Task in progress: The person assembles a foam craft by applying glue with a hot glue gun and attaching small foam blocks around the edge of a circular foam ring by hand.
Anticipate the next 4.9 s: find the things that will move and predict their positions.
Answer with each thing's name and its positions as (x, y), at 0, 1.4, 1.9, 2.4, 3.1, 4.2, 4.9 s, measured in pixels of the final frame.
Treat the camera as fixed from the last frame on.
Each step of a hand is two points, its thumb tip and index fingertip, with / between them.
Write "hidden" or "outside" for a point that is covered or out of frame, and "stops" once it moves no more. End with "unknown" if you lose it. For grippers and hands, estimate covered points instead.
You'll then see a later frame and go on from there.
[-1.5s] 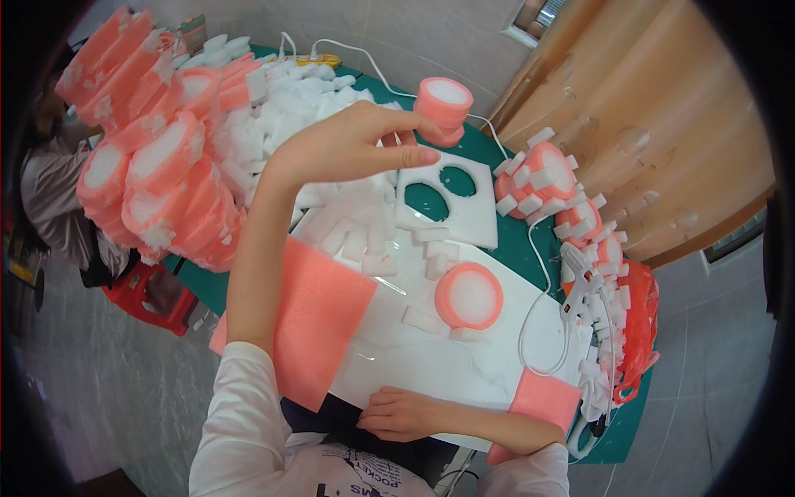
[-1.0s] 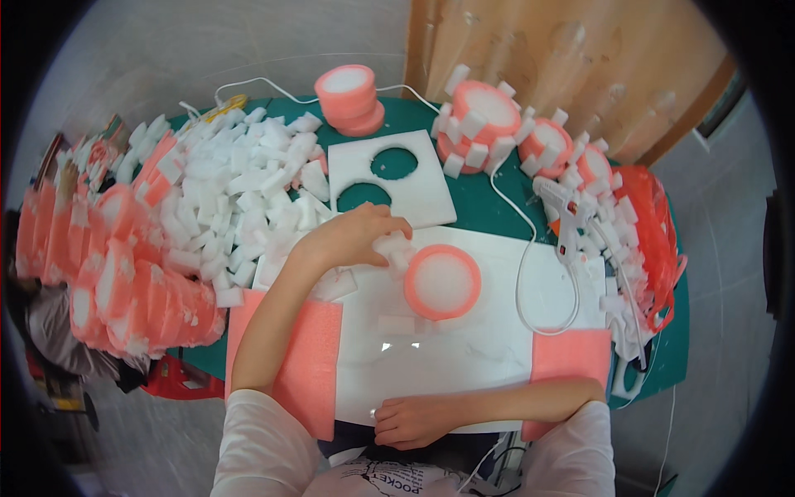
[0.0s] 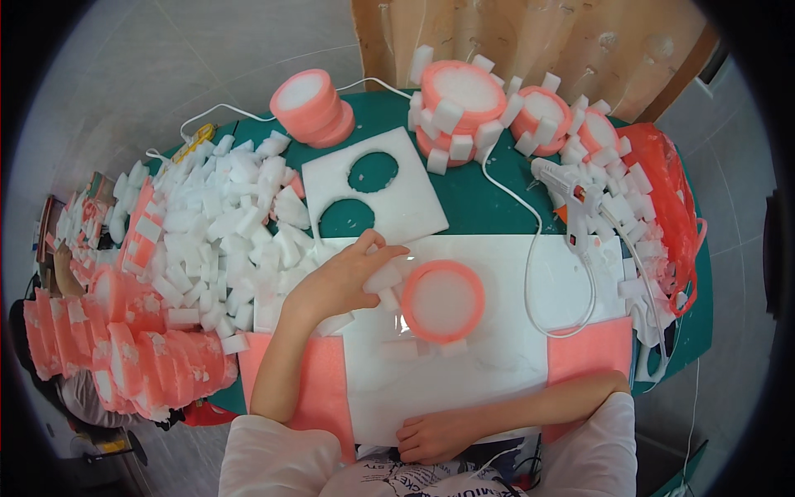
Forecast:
small bunch of white foam blocks: (385, 281) (379, 256) (386, 246) (379, 254) (383, 248) (402, 251) (402, 273)
left hand: (370, 305)/(404, 260) (392, 276)/(394, 246) (405, 266)/(396, 229) (403, 275)/(398, 221) (398, 278)/(403, 217) (408, 265)/(406, 221) (348, 220)/(411, 216)
right hand: (419, 465)/(414, 459) (409, 452)/(407, 450) unknown

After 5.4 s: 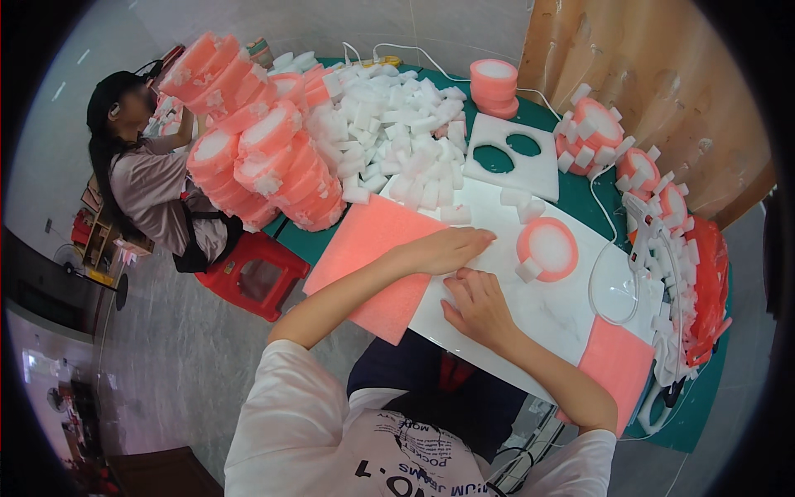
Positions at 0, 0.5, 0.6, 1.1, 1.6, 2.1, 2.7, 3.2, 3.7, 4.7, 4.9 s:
handful of white foam blocks: hidden hidden hidden hidden hidden (361, 142) hidden hidden (460, 252) (434, 331) (444, 325)
left hand: (488, 243)/(495, 239) (370, 185)/(375, 180) (368, 185)/(371, 182) (370, 185)/(368, 179) (370, 144)/(366, 141) (364, 123)/(372, 123) (352, 143)/(353, 136) (392, 97)/(397, 90) (484, 252)/(486, 237) (444, 302)/(447, 298) (472, 328)/(456, 291)
right hand: (451, 304)/(451, 280) (447, 298)/(453, 252) (447, 294)/(461, 245) (445, 294)/(455, 256) (445, 291)/(454, 260) (446, 292)/(455, 267) (449, 289)/(456, 262) (449, 288)/(456, 263) (456, 295)/(464, 281) (471, 299)/(481, 297) (454, 302)/(456, 303)

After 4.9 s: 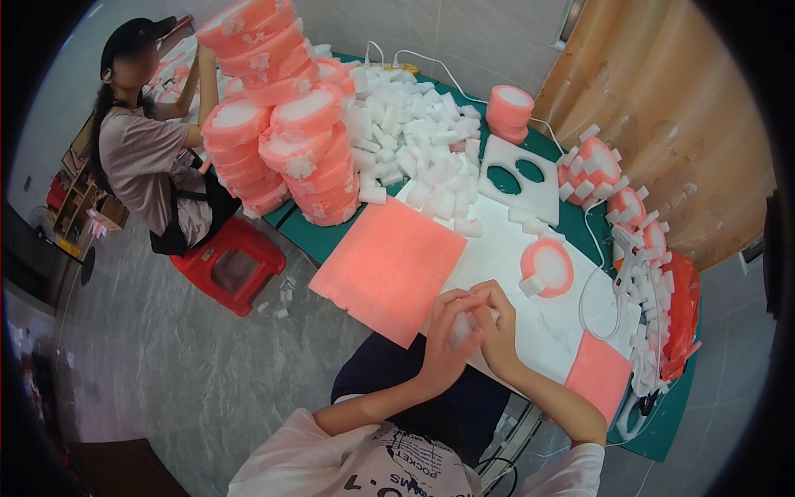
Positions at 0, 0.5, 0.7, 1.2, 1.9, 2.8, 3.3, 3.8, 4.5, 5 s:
pink foam ring with white center: (547, 267) (547, 267) (547, 267) (547, 267) (547, 267) (547, 267) (527, 282) (542, 269) stops
white hot glue gun: (625, 250) (625, 250) (625, 250) (625, 250) (625, 250) (625, 250) (622, 245) (639, 280) (589, 319) (587, 320)
white foam block: (532, 285) (532, 285) (532, 285) (532, 285) (532, 285) (532, 285) (555, 263) hidden hidden hidden
handful of white foam blocks: (461, 329) (457, 329) (452, 312) (413, 204) hidden (385, 217) stops
left hand: (488, 333)/(475, 297) (485, 331)/(474, 314) (475, 308)/(462, 308) (410, 208)/(408, 199) (410, 240)/(410, 213) (516, 258)/(511, 243) (533, 270)/(541, 275) (507, 276)/(522, 262) (494, 266)/(518, 265) (494, 266)/(518, 265)
right hand: (469, 308)/(469, 310) (489, 288)/(478, 257) (488, 282)/(480, 249) (485, 331)/(494, 303) (494, 337)/(498, 319) (582, 270)/(580, 276) (612, 261)/(623, 261) (626, 301)/(626, 285) (577, 335)/(588, 327) (578, 334)/(586, 325)

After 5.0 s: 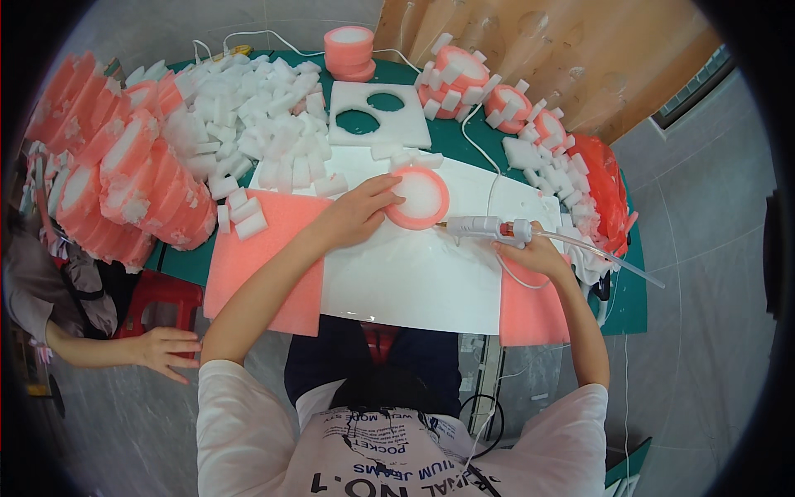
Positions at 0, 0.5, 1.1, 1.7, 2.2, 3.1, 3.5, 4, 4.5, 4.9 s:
white hot glue gun: (498, 231) (498, 234) (507, 185) (497, 138) (496, 132) (492, 142) stops
white foam block: hidden hidden hidden hidden hidden (396, 204) (456, 250) (460, 249) (443, 231) (438, 230)
white foam block: hidden hidden hidden hidden hidden hidden (412, 253) (376, 205) hidden hidden
left hand: (375, 212)/(399, 202) (374, 211)/(398, 201) (379, 210)/(397, 200) (388, 163)/(393, 146) (381, 150)/(378, 135) (397, 228)/(396, 199) (412, 281)/(404, 255) (400, 216)/(385, 190) (405, 206)/(379, 189) (407, 206)/(386, 190)
right hand: (495, 248)/(500, 235) (495, 252)/(497, 240) (503, 205)/(501, 200) (501, 154)/(504, 149) (499, 152)/(503, 149) (492, 164)/(510, 150) (470, 261)/(473, 227) (460, 263)/(466, 241) (445, 240)/(444, 224) (440, 238)/(440, 225)

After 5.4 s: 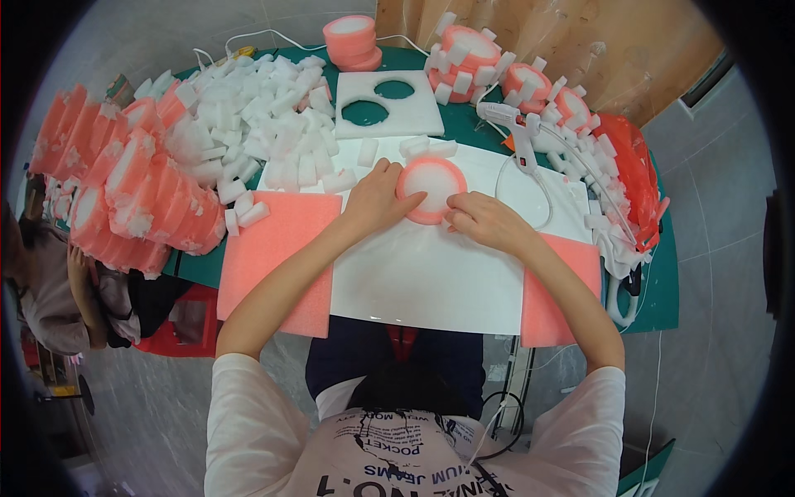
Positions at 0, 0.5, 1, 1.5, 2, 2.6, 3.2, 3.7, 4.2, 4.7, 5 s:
white foam block: hidden hidden (376, 126) (377, 116) (406, 125) (411, 151) hidden hidden hidden hidden hidden
left hand: (420, 199)/(396, 181) (409, 179)/(387, 167) (373, 127)/(373, 122) (369, 119)/(375, 113) (393, 129)/(397, 116) (415, 187)/(402, 166) (421, 188)/(407, 163) (373, 380)/(365, 381) (262, 391)/(267, 392) (191, 413)/(183, 411) (179, 393)/(158, 391)
right hand: (456, 229)/(449, 215) (457, 235)/(443, 200) (454, 236)/(443, 206) (454, 234)/(444, 204) (450, 237)/(439, 204) (451, 235)/(441, 201) (454, 233)/(448, 198) (448, 237)/(441, 202) (443, 239)/(436, 206) (449, 235)/(443, 203) (452, 234)/(442, 202)

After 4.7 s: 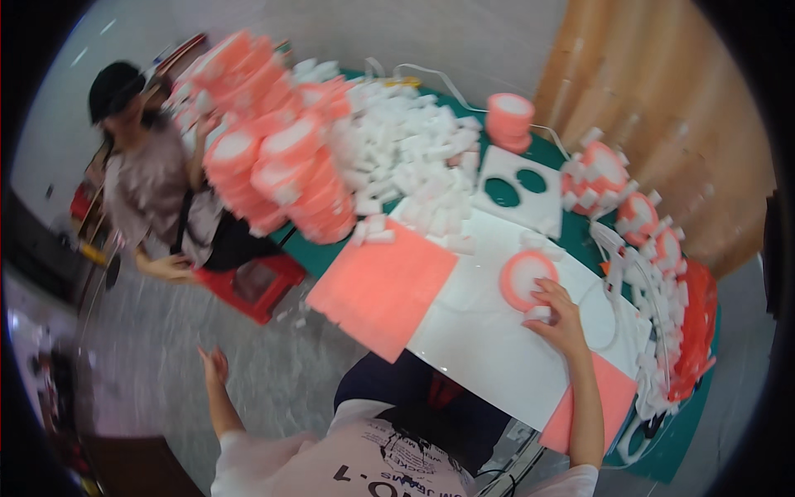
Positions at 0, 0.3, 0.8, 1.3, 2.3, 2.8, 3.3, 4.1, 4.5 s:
left hand: (215, 350)/(208, 344) (221, 330)/(201, 317) (306, 405)/(305, 401) (239, 363)/(236, 368) (201, 356)/(202, 364) (310, 417)/(307, 418) (337, 419)/(332, 421) (346, 400)/(348, 401) (336, 390)/(337, 388)
right hand: (528, 327)/(535, 298) (530, 327)/(535, 297) (526, 329)/(533, 300) (534, 335)/(539, 303) (537, 331)/(540, 300) (533, 328)/(537, 298) (525, 331)/(532, 300) (537, 328)/(539, 295) (546, 333)/(542, 293)

